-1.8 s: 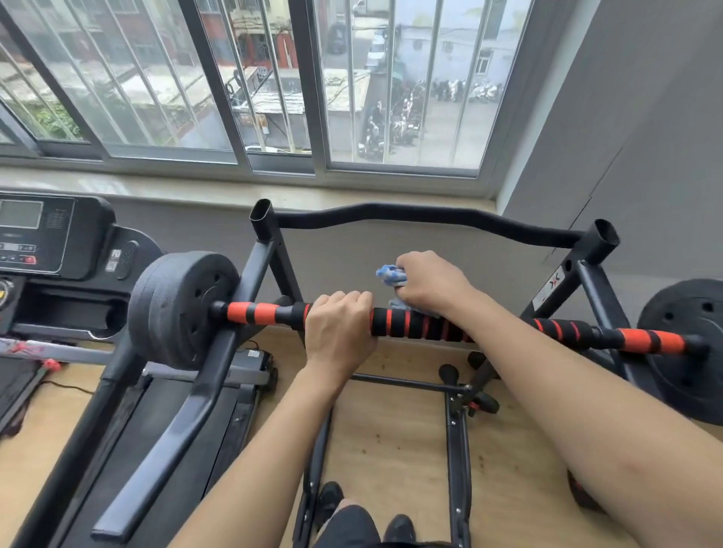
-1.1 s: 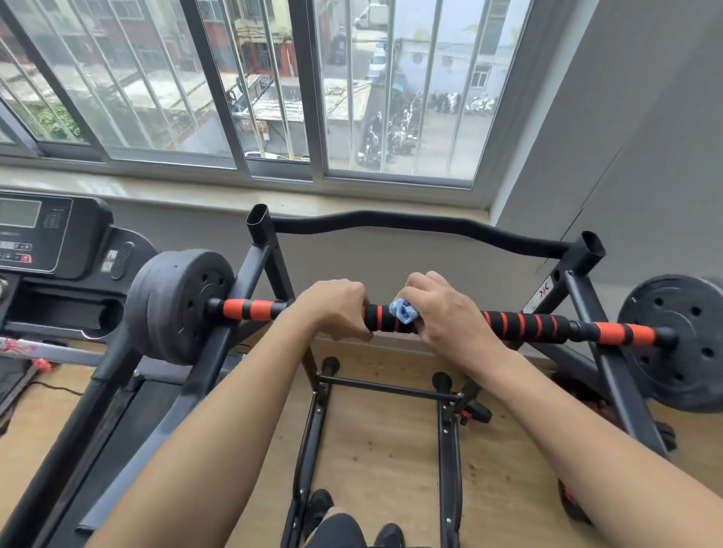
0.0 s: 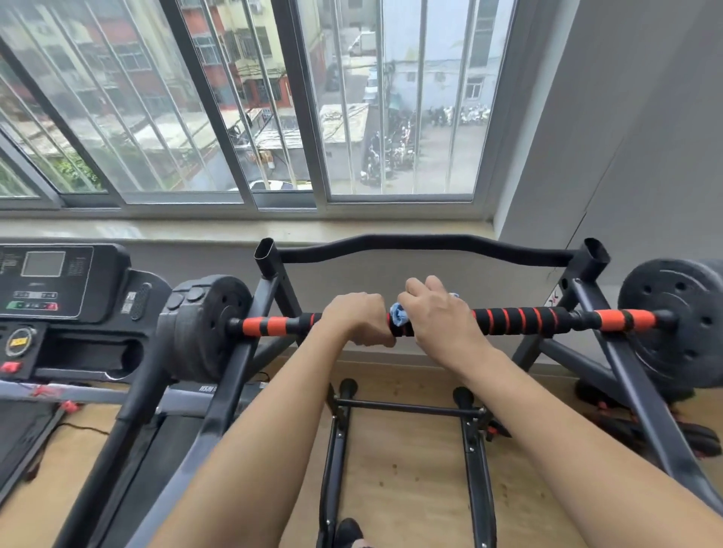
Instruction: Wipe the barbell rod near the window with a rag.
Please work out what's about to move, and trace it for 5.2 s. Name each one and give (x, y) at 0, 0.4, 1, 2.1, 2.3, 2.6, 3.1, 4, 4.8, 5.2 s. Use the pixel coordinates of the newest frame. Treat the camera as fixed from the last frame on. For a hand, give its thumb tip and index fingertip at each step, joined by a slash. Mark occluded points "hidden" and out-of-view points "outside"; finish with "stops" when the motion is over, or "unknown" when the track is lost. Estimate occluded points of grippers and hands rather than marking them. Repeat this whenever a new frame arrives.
blue rag: (399, 314) (397, 300) (395, 295) (400, 333) (422, 327) (415, 295) (408, 288) (411, 295) stops
black and orange barbell with weight plates: (438, 323) (438, 314) (434, 309) (419, 303) (423, 304) (422, 304) (424, 307) (428, 315) (429, 319) (432, 322)
left hand: (389, 334)/(377, 332) (383, 318)/(376, 319) (383, 310)/(380, 311) (385, 323)/(374, 323) (386, 324)/(379, 321) (386, 322)/(379, 319) (379, 311)/(376, 309) (400, 327)/(392, 326) (388, 323)/(391, 324) (401, 336)/(394, 330)
right hand: (417, 310)/(409, 310) (415, 298)/(405, 298) (409, 295)/(402, 293) (415, 334)/(409, 334) (425, 330)/(431, 333) (420, 301)/(425, 296) (418, 295)/(420, 292) (420, 300)/(425, 298) stops

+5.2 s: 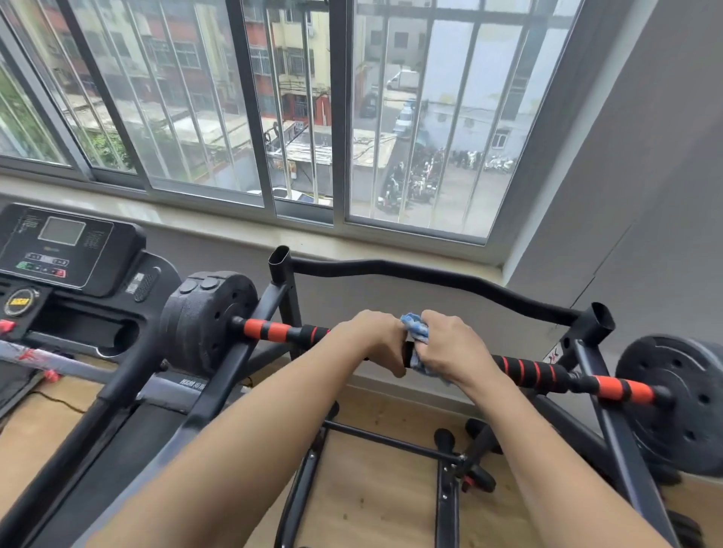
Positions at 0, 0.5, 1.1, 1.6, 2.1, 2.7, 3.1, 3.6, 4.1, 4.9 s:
blue rag: (415, 328) (417, 339) (419, 350) (416, 362) (411, 373) (451, 380) (422, 384) (443, 345) (454, 396) (430, 394)
black and orange barbell with weight plates: (432, 357) (432, 366) (428, 379) (425, 391) (422, 414) (431, 418) (432, 415) (423, 414) (422, 413) (425, 408)
left hand: (398, 365)/(393, 358) (404, 364)/(403, 346) (395, 377)/(397, 341) (392, 388)/(393, 355) (367, 417)/(380, 420) (377, 417)/(379, 411) (389, 411)/(379, 402) (388, 416)/(380, 405) (387, 410)/(380, 403) (398, 421)/(393, 398)
right hand: (422, 336)/(427, 335) (417, 348)/(426, 346) (419, 361)/(427, 364) (417, 370)/(427, 373) (417, 393)/(425, 389) (463, 388)/(446, 388) (423, 388)/(416, 384) (450, 354)/(440, 340) (460, 406)/(449, 388) (451, 400)/(442, 403)

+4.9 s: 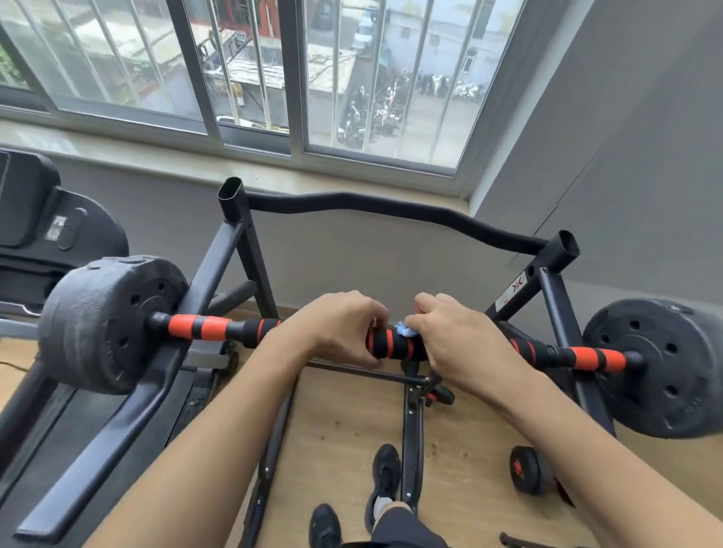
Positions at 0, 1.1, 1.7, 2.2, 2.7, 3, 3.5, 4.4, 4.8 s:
blue rag: (404, 330) (402, 314) (403, 306) (403, 316) (391, 336) (301, 310) (304, 315) (412, 366) (413, 361)
black and orange barbell with weight plates: (400, 343) (405, 329) (402, 316) (397, 318) (392, 339) (389, 336) (391, 330) (400, 330) (401, 327)
left hand: (373, 358)/(367, 336) (376, 326)/(374, 328) (379, 312)/(372, 314) (368, 300)/(371, 318) (319, 336)/(276, 323) (275, 337)/(280, 319) (280, 324)/(284, 310) (365, 318)/(371, 322) (379, 317)/(370, 320)
right hand: (426, 335)/(417, 337) (410, 314)/(422, 331) (413, 309)/(421, 324) (411, 319)/(418, 328) (378, 336)/(384, 337) (295, 313)/(301, 308) (305, 317)/(305, 309) (414, 362)/(411, 367) (407, 360)/(409, 357)

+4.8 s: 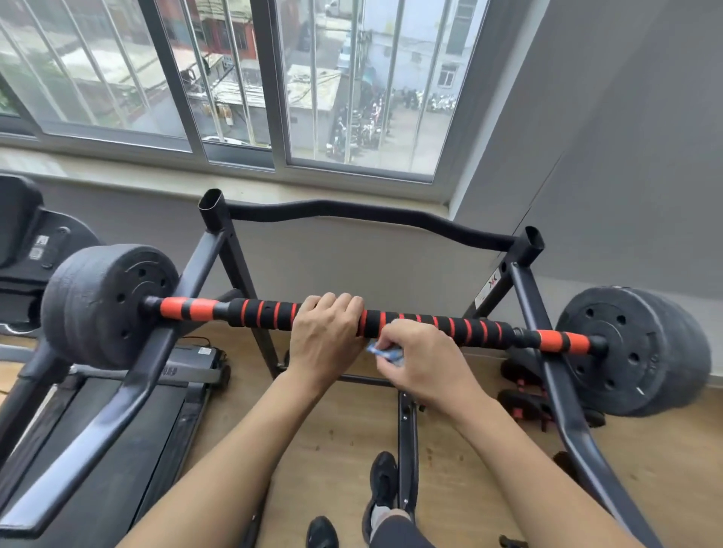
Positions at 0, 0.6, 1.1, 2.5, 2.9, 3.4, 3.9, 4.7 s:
blue rag: (386, 353) (384, 316) (382, 294) (386, 262) (383, 265) (378, 263) (401, 275) (400, 255)
black and orange barbell with weight plates: (377, 323) (376, 313) (379, 302) (377, 272) stops
left hand: (356, 314)/(347, 317) (369, 319)/(350, 311) (360, 299)/(353, 300) (366, 274)/(363, 266) (365, 273)/(360, 272) (369, 271)/(351, 272) (368, 272)/(353, 267) (353, 282)/(347, 279)
right hand: (381, 353)/(383, 349) (385, 321)/(388, 321) (383, 294)/(386, 298) (385, 259)/(387, 263) (387, 260)/(387, 264) (387, 262)/(388, 267) (396, 276)/(400, 273) (394, 247)/(402, 253)

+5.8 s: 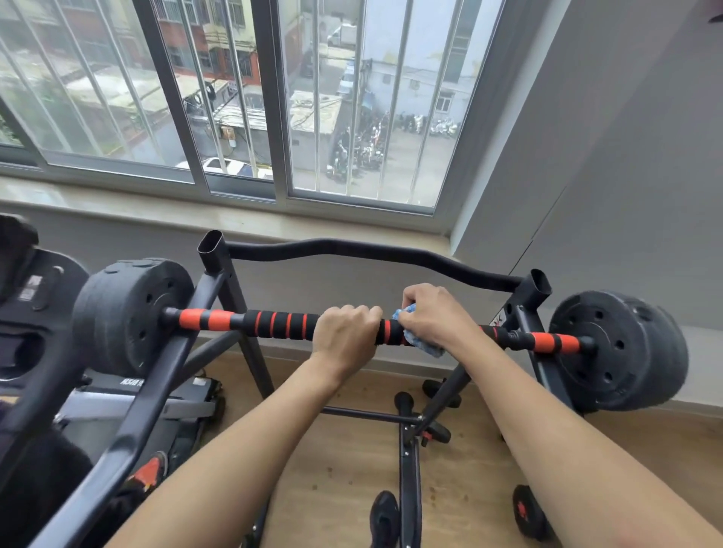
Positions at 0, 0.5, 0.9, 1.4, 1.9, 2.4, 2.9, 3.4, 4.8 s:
blue rag: (407, 320) (408, 331) (409, 345) (412, 353) (423, 384) (424, 405) (424, 423) (419, 443) (438, 447)
black and orange barbell with weight plates: (377, 331) (382, 345) (384, 354) (382, 364) (388, 385) (384, 402) (388, 420) (379, 443) (383, 467)
left hand: (362, 334)/(361, 332) (372, 347)/(369, 346) (385, 365)/(373, 361) (397, 368)/(384, 348) (394, 397)/(378, 374) (385, 408)/(374, 390) (367, 428)/(372, 424) (355, 448)/(368, 455) (394, 476)/(398, 461)
right hand: (405, 312)/(408, 318) (405, 324)/(412, 332) (404, 339)/(413, 347) (405, 352)/(415, 359) (409, 367)/(417, 379) (412, 382)/(417, 392) (414, 401)/(416, 411) (414, 420)/(418, 430) (427, 451)/(429, 455)

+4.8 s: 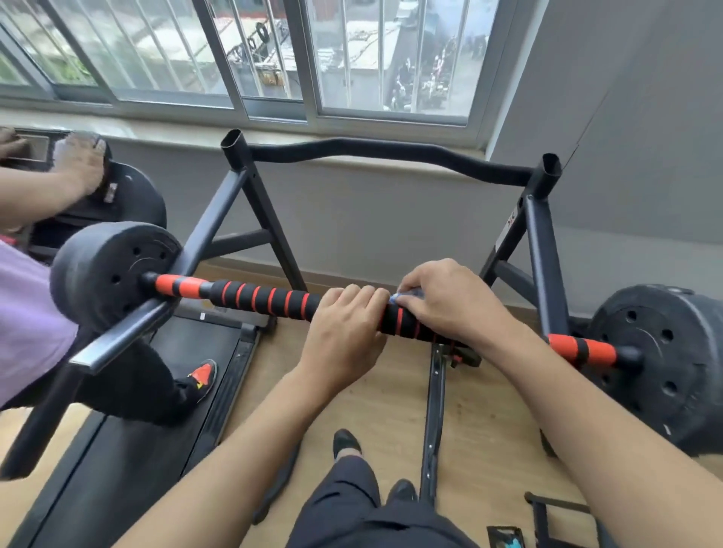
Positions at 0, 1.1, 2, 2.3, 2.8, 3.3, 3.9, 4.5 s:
black and orange barbell with weight plates: (361, 313) (365, 304) (364, 302) (362, 302) (372, 284) (373, 274) (373, 257) (366, 238)
left hand: (371, 322)/(375, 309) (399, 332)/(374, 315) (388, 314)/(366, 299) (362, 269)/(353, 293) (374, 222)/(358, 247) (380, 230)/(372, 250) (390, 214)/(378, 237) (396, 197)/(380, 222)
right hand: (395, 295)/(399, 302) (407, 297)/(410, 305) (396, 289)/(406, 305) (398, 290)/(408, 307) (406, 277)/(413, 293) (407, 271)/(413, 286) (411, 261)/(413, 269) (405, 226)/(413, 243)

